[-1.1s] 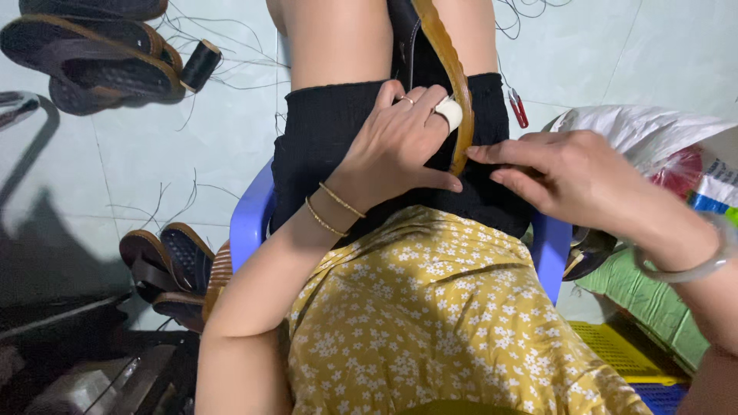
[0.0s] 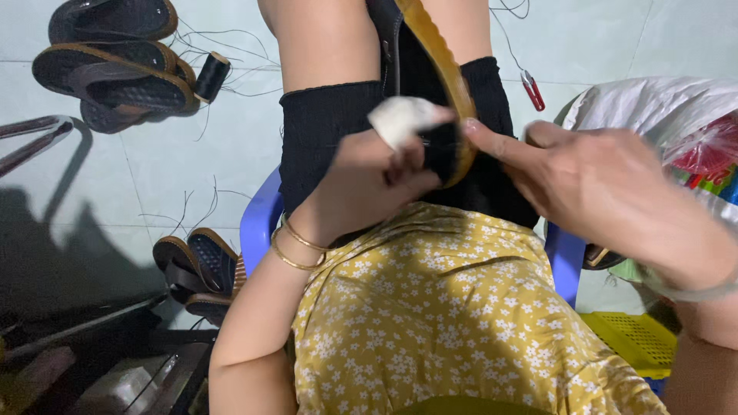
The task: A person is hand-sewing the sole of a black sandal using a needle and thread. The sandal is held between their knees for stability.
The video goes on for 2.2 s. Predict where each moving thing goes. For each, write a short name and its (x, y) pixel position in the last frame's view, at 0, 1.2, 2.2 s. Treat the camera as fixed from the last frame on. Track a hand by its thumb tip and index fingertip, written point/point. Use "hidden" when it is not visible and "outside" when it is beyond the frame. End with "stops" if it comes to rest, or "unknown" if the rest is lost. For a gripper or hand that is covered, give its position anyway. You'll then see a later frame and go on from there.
black sandal with tan sole: (429, 75) (399, 81) (399, 81)
black sewing thread: hidden (351, 99) (336, 62)
left hand: (429, 175)/(439, 128) (426, 196)/(419, 198) outside
right hand: (510, 173)/(471, 133) (479, 179)/(458, 171) (534, 149)/(527, 179)

